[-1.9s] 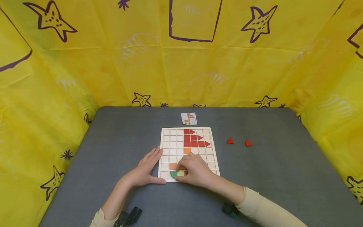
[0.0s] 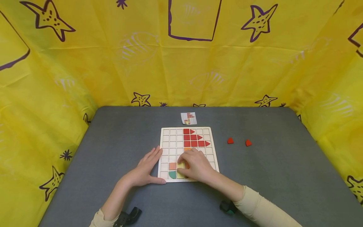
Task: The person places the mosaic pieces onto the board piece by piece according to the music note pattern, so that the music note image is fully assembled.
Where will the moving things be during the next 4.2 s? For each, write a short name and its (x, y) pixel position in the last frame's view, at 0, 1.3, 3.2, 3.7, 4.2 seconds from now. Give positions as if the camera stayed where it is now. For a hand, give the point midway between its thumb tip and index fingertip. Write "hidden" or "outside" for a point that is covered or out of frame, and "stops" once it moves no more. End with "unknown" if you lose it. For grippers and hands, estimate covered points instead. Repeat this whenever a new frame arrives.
red quarter-circle mosaic piece: (248, 143) (249, 142) (239, 145) (236, 144) (214, 145)
right hand: (177, 168) (241, 143) (240, 147) (235, 146) (212, 148)

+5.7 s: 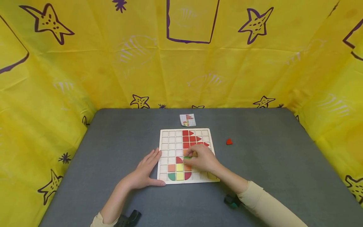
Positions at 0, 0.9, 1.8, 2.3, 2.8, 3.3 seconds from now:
red quarter-circle mosaic piece: (229, 142) (229, 142) (228, 142) (204, 147) (179, 157) hidden
right hand: (183, 161) (232, 143) (229, 144) (205, 149) (179, 159) unknown

